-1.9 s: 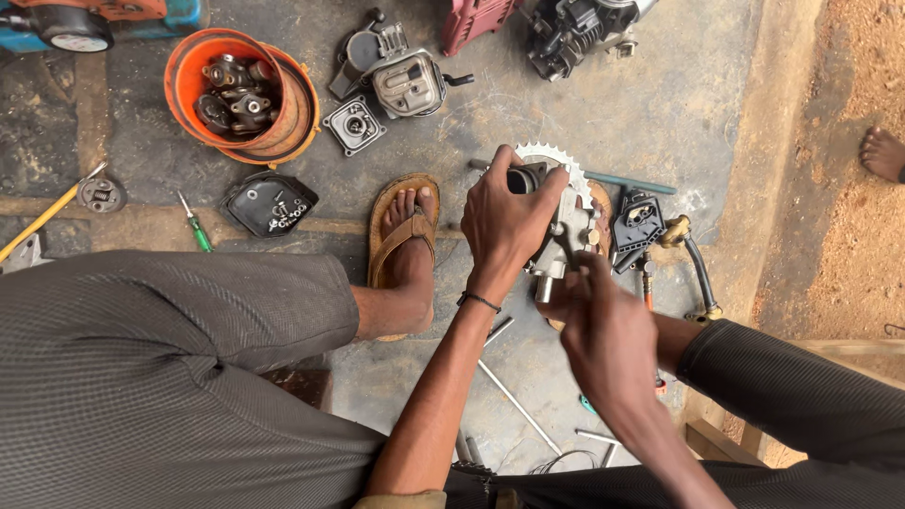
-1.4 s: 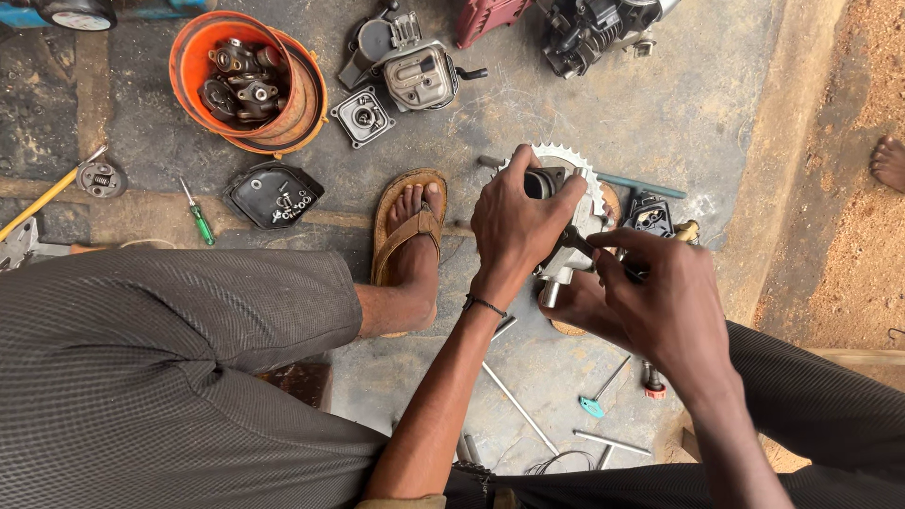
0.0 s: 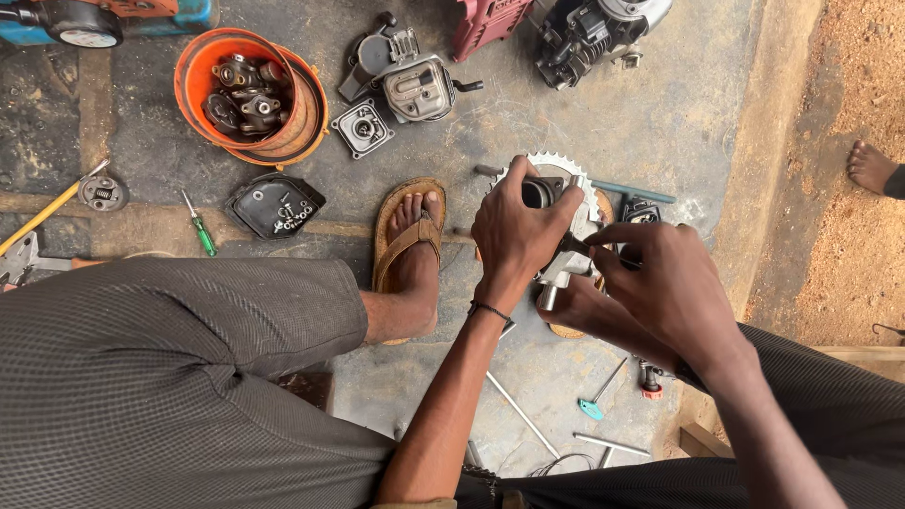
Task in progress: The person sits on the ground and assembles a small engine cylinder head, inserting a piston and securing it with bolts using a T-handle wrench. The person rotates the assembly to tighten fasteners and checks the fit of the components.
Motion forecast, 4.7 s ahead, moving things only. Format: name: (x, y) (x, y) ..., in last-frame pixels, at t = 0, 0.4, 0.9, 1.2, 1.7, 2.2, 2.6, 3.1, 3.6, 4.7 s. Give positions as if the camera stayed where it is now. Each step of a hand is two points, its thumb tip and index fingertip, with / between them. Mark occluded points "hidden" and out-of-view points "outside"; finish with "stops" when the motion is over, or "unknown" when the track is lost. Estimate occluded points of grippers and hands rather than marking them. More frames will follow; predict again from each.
metal pump housing with sprocket: (561, 219) (561, 215) (566, 219) (565, 220) (562, 217) (558, 218) (559, 213) (559, 212) (565, 222) (539, 227)
small open-ended spanner: (580, 246) (572, 251) (560, 269) (568, 277) (575, 249) (567, 262) (565, 261) (559, 267) (552, 274) (620, 418)
left hand: (580, 192)/(534, 195) (579, 189)/(537, 195) (579, 200)/(541, 195) (574, 203)/(537, 197) (576, 202)/(538, 192) (569, 203)/(536, 200) (573, 201)/(536, 193) (575, 203)/(538, 194) (571, 210)/(543, 195) (525, 203)/(518, 212)
right hand: (596, 258)/(595, 243) (580, 264)/(587, 263) (559, 290)/(566, 270) (575, 302)/(573, 280) (589, 263)/(583, 247) (575, 270)/(590, 282) (570, 272)/(581, 286) (565, 283)/(565, 294) (553, 297)/(557, 303) (582, 252)/(561, 260)

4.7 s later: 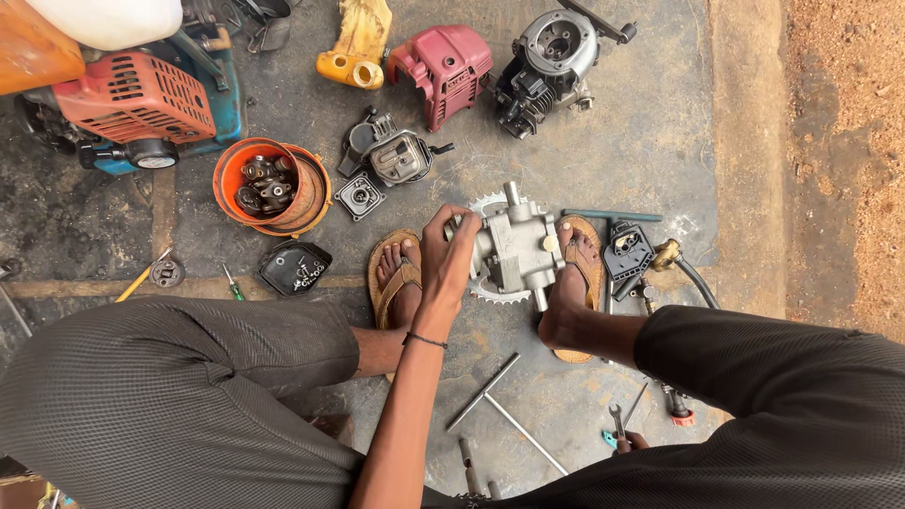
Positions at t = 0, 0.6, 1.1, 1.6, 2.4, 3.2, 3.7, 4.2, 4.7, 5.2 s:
metal pump housing with sprocket: (515, 249) (511, 247) (511, 249) (512, 249) (512, 249) (521, 237) (529, 237) (532, 234) (527, 226) (535, 236)
small open-ended spanner: (619, 427) (602, 412) (579, 396) (574, 400) (558, 392) stops
left hand: (473, 219)/(474, 230) (478, 253)/(481, 259) (483, 270)/(482, 272) (469, 259)/(475, 266) (400, 182)/(424, 200) (461, 175)/(458, 184) (498, 194)/(493, 191) (503, 197)/(494, 191) (502, 195)/(495, 186) (427, 201)/(406, 188)
right hand: (557, 267)/(543, 278) (573, 273)/(554, 282) (575, 272)/(558, 267) (575, 273)/(555, 263) (548, 259)/(525, 173) (543, 245)/(539, 214) (574, 244)/(545, 236) (584, 248)/(552, 238) (549, 259)/(545, 207) (629, 245)/(606, 197)

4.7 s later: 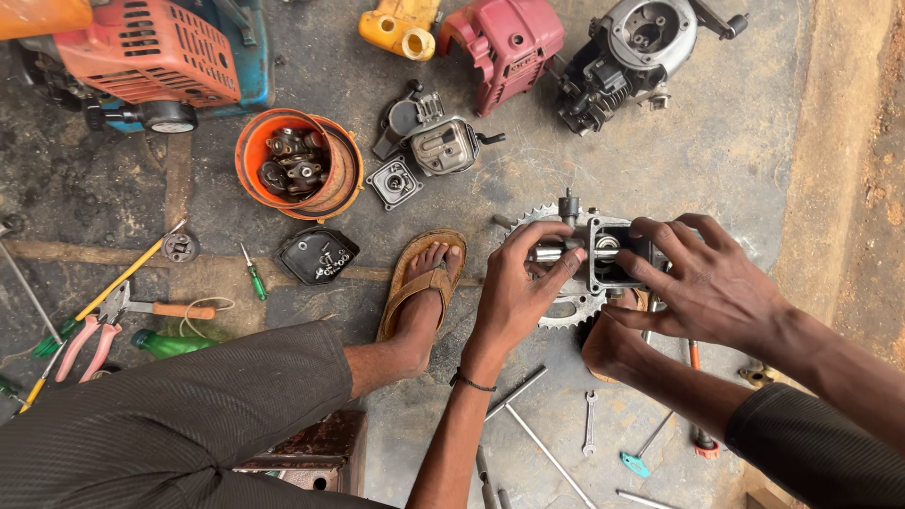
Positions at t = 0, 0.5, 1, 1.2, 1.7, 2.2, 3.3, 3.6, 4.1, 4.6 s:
square metal cover plate: (393, 182) (393, 182) (393, 182) (393, 182) (393, 182) (393, 182) (406, 173) (510, 133) (543, 195) (579, 263)
left hand: (582, 252)/(573, 232) (482, 217)/(458, 198) (398, 205)/(399, 182) (396, 208)/(404, 191) (394, 201)/(398, 187) (357, 207)/(353, 184) (408, 201)/(391, 142) (501, 182)/(513, 66) (595, 249)/(672, 182) (614, 358)/(659, 257)
right hand: (618, 315)/(622, 251) (726, 326)/(704, 257) (737, 368)/(704, 304) (725, 374)/(691, 314) (712, 378)/(684, 317) (698, 379)/(672, 316) (689, 353)/(659, 290) (718, 268)/(717, 209) (639, 192)/(602, 176) (585, 233)/(567, 217)

